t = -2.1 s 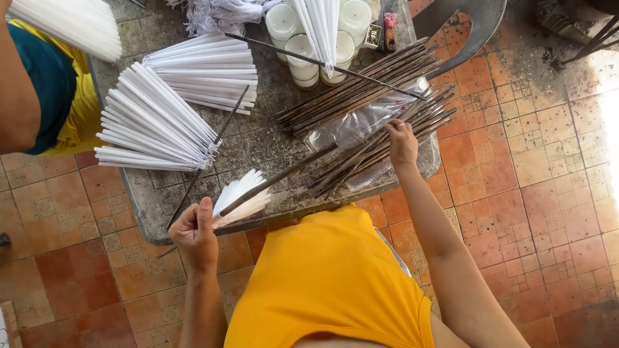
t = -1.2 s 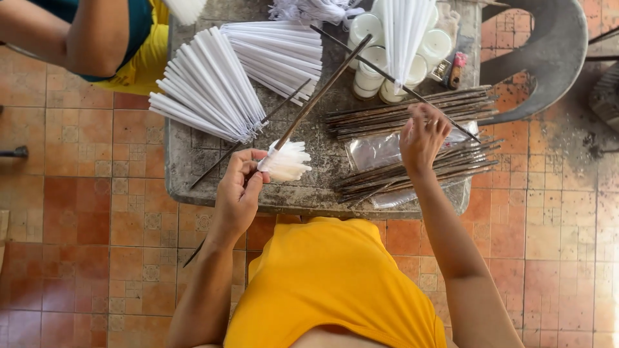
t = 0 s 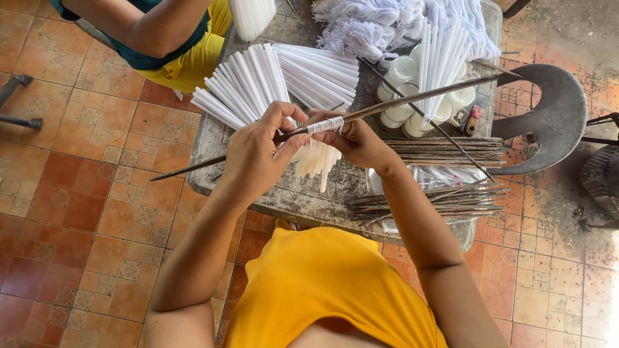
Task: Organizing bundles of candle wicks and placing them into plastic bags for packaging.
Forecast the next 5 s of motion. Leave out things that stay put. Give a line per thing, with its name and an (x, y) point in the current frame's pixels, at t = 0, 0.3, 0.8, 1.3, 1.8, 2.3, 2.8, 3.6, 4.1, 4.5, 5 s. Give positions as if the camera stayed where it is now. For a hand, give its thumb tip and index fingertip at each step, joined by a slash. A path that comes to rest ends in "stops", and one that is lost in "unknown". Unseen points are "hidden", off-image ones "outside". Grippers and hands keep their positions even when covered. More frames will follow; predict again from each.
stick with a thick bunch of white candles: (319, 138) (318, 141) (312, 168) (316, 169) (311, 168) (304, 160) (296, 111) (299, 174) (307, 170) (318, 164) (309, 137)
stick with a few white candles: (432, 97) (432, 97) (432, 97) (432, 97) (432, 97) (432, 97) (432, 97) (432, 97) (431, 103) (484, 50) (414, 119)
left hand: (304, 132)/(299, 119) (302, 135)/(297, 123) (297, 171)/(296, 160) (298, 171)/(297, 160) (294, 170)/(295, 160) (288, 160)/(290, 149) (317, 137)/(301, 114) (288, 177)/(289, 163) (299, 175)/(294, 169) (303, 171)/(295, 161) (311, 169)/(314, 153)
right hand: (317, 134)/(310, 133) (299, 151)/(294, 137) (307, 186)/(304, 160) (312, 190)/(312, 165) (299, 179)/(302, 161) (301, 164)/(307, 143) (327, 192)/(323, 181) (354, 161)/(366, 157) (431, 134)/(443, 130) (482, 53)/(485, 56) (439, 113)/(447, 91)

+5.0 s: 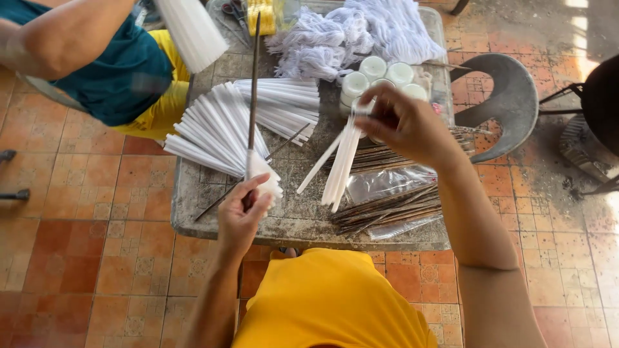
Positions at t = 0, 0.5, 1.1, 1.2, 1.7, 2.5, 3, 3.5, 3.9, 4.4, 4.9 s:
stick with a thick bunch of white candles: (258, 169) (283, 139) (274, 143) (276, 143) (275, 144) (272, 146) (262, 211) (256, 230) (261, 217) (282, 204) (257, 190)
stick with a few white candles: (350, 135) (281, 184) (273, 179) (270, 179) (266, 180) (270, 185) (302, 166) (335, 129) (326, 136) (297, 210) (369, 205)
left hand: (266, 199)/(267, 183) (288, 193)/(284, 177) (270, 197)/(265, 182) (268, 197)/(264, 182) (269, 198)/(265, 188) (259, 193)/(256, 186) (233, 219)/(237, 206) (225, 241)/(230, 227) (232, 227)/(236, 224) (252, 215)/(245, 210) (202, 193)/(205, 179)
right hand: (363, 129)/(365, 108) (297, 189)/(291, 178) (307, 178)/(301, 164) (304, 177)/(298, 164) (298, 178)/(293, 164) (285, 187)/(292, 174) (328, 114)/(336, 122) (361, 77)/(372, 97) (342, 106)/(353, 112) (322, 200)/(294, 185) (376, 197)/(369, 198)

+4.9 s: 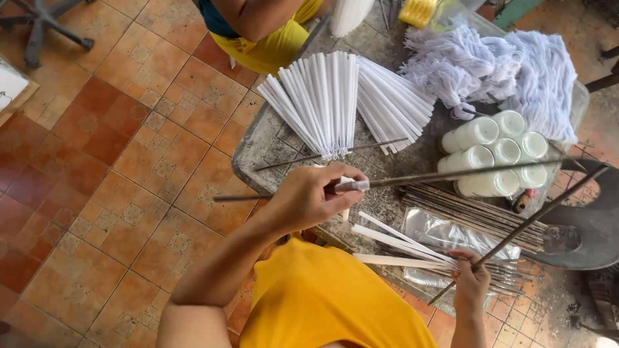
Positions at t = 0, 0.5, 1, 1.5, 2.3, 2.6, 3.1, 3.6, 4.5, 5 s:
stick with a thick bunch of white candles: (352, 188) (337, 71) (318, 120) (319, 112) stops
stick with a few white candles: (455, 265) (428, 215) (416, 213) (408, 222) (384, 212) (380, 212) (459, 213) (584, 132) (494, 174) (509, 175)
left hand: (359, 197)/(364, 182) (347, 71)/(348, 70) (323, 163)/(329, 157) (343, 157)/(354, 153) (356, 140)/(368, 118) (334, 128)/(329, 103) (416, 241)/(429, 236) (576, 145)/(588, 108) (489, 174)/(480, 173) (469, 196)/(465, 190)
right hand: (458, 257)/(453, 256) (421, 214)/(411, 211) (412, 213)/(406, 208) (408, 227)/(404, 217) (382, 214)/(378, 207) (381, 217)/(379, 208) (495, 189)/(500, 182) outside (499, 191)/(501, 186) (511, 200)/(535, 188)

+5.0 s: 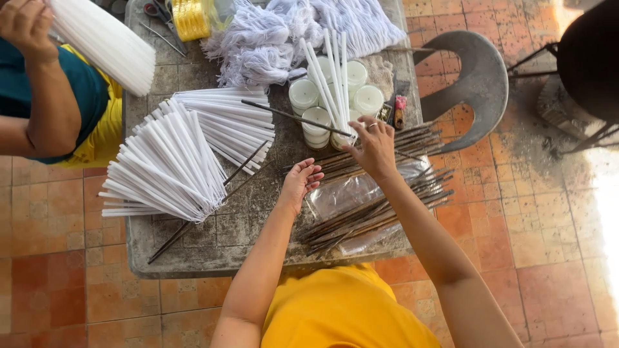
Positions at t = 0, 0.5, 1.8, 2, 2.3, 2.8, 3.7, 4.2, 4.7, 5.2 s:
left hand: (313, 167)/(313, 161) (359, 236)/(353, 204) (569, 155)/(575, 158) (617, 82)/outside outside outside outside outside outside outside
right hand: (342, 148)/(350, 125) (382, 250)/(387, 243) (579, 248)/(574, 249) (579, 223)/(576, 226) (586, 187)/(584, 192) (600, 18)/(596, 19) outside outside outside outside

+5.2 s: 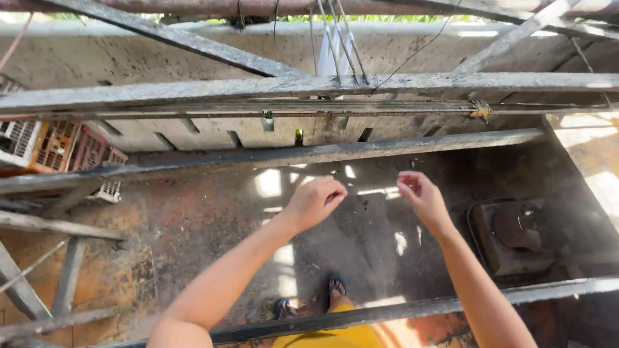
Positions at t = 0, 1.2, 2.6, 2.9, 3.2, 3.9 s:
bundle of several sticks with white candles: (337, 48) (345, 34) outside outside outside hidden
left hand: (342, 197)/(341, 197) (356, 61)/(342, 49) outside outside outside unknown
right hand: (398, 186)/(402, 177) (391, 110)/(392, 101) outside outside outside unknown

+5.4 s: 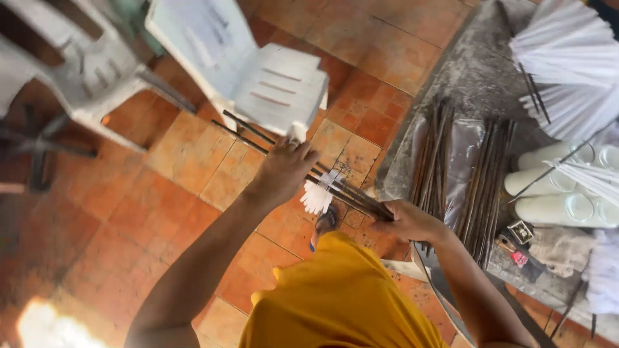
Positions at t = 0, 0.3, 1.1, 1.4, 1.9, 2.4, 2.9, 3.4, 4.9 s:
bundle of several sticks with white candles: (325, 187) (343, 123) outside outside (517, 21) (479, 52) (470, 61) (468, 65) (466, 69)
left hand: (299, 181)/(310, 158) (328, 128)/(323, 117) outside outside (498, 3)/outside (463, 28)/(469, 35) (450, 43)/(458, 47) (455, 45)/(460, 46) (456, 41)/(458, 42)
right hand: (369, 226)/(372, 222) (378, 136)/(388, 134) (437, 69)/(419, 66) (510, 37)/(451, 49) (555, 33)/(520, 43) (453, 71)/(453, 64) (442, 73)/(439, 75) (453, 71)/(435, 80) (445, 83)/(431, 87)

